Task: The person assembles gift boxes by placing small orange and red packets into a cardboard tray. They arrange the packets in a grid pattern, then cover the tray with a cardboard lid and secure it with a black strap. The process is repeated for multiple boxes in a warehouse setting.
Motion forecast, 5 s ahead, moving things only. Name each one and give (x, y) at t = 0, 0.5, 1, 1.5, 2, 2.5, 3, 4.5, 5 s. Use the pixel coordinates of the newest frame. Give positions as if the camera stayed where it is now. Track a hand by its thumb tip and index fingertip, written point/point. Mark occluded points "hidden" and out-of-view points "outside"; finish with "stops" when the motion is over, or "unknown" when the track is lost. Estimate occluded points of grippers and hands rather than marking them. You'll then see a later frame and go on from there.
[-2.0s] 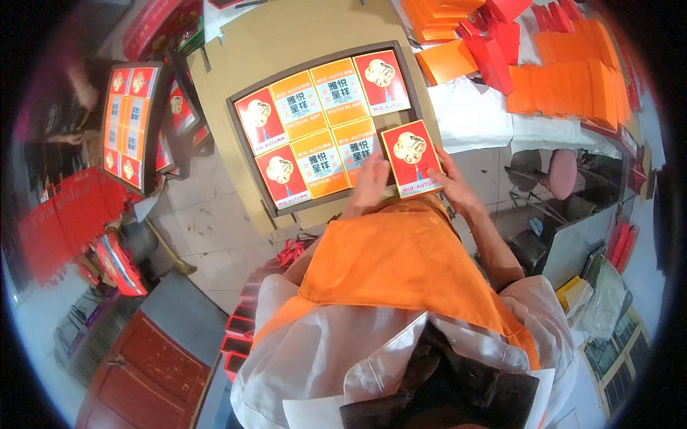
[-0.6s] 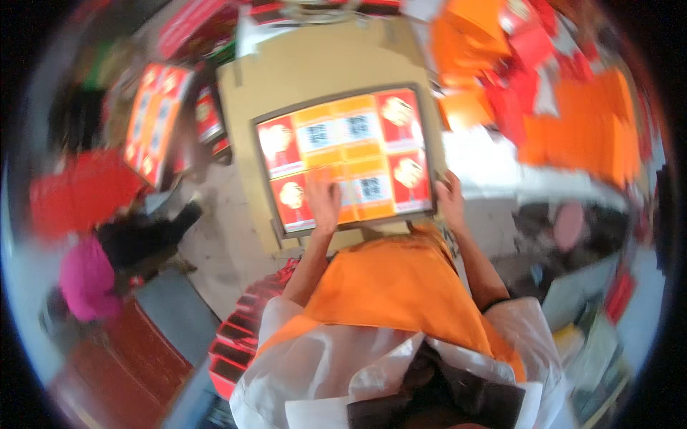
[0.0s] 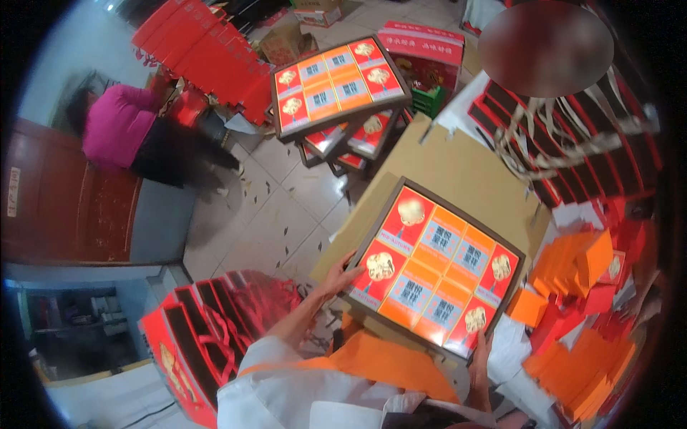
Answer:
red packet with gold fan design: (470, 326) (366, 103) (346, 98) stops
brown tray filled with packets: (436, 272) (338, 63) (338, 73) stops
foldable cardboard tray with dark rim: (456, 182) (456, 182) (443, 247) (417, 235) (421, 234) (421, 254) (434, 253) (416, 275) (424, 260)
left hand: (363, 267)/(356, 249) (206, 78)/(207, 72) (354, 212)/(344, 199) (377, 235)/(370, 221) (345, 215)/(336, 210) (334, 237)/(336, 239) (370, 240)/(367, 233) (326, 281)/(347, 282) (379, 308)/(389, 306)
right hand: (483, 327)/(486, 319) (379, 109)/(397, 115) (455, 238)/(473, 229) (475, 310)/(490, 311) (486, 311)/(493, 309) (493, 330)/(496, 319) (484, 309)/(487, 306) (441, 374)/(440, 354) (436, 338)/(437, 337)

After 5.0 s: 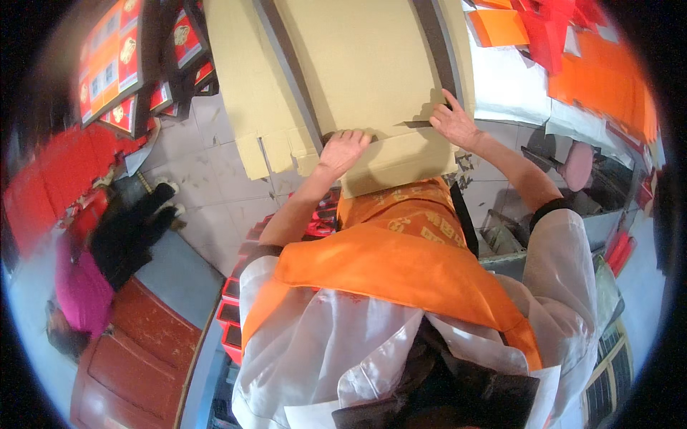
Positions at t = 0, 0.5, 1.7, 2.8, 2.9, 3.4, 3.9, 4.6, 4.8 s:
foldable cardboard tray with dark rim: (365, 70) (359, 65) (361, 55) (362, 43) (371, 59) (365, 61) (372, 74) stops
left hand: (358, 146)/(365, 135) (387, 136)/(419, 134) (371, 133)/(363, 108) (342, 160)/(335, 154) (345, 183)/(342, 176) (285, 24)/(275, 17) (290, 22)/(280, 27) (291, 26)/(275, 25) (288, 34)/(277, 31)
right hand: (440, 124)/(440, 121) (436, 130)/(435, 122) (433, 138)/(420, 118) (452, 139)/(450, 130) (447, 155)/(449, 147) outside outside outside outside

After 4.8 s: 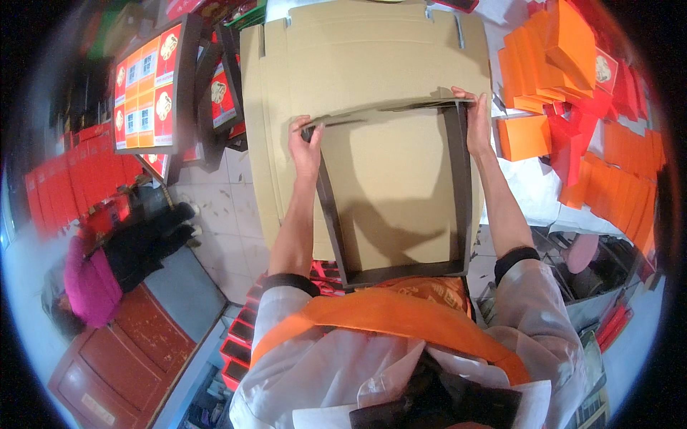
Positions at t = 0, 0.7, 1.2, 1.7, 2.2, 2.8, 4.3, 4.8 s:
orange packet with white label: (525, 137) (525, 137) (525, 137) (525, 137) (525, 137) (525, 137) (532, 138) (415, 170)
orange packet with white label: (573, 44) (573, 44) (573, 44) (573, 44) (573, 44) (573, 44) (573, 44) (512, 111)
left hand: (320, 126)/(310, 120) (314, 158)/(313, 127) (345, 143)/(345, 108) (353, 129)/(349, 112) (343, 122)/(345, 110) (347, 117)/(353, 103) (511, 157)/(527, 125) (386, 181)/(408, 168)
right hand: (476, 93)/(457, 91) (434, 125)/(417, 99) (436, 118)/(424, 95) (430, 118)/(427, 99) (429, 105)/(422, 95) (405, 116)/(391, 92) (592, 99)/(610, 88) (553, 77)/(565, 51)

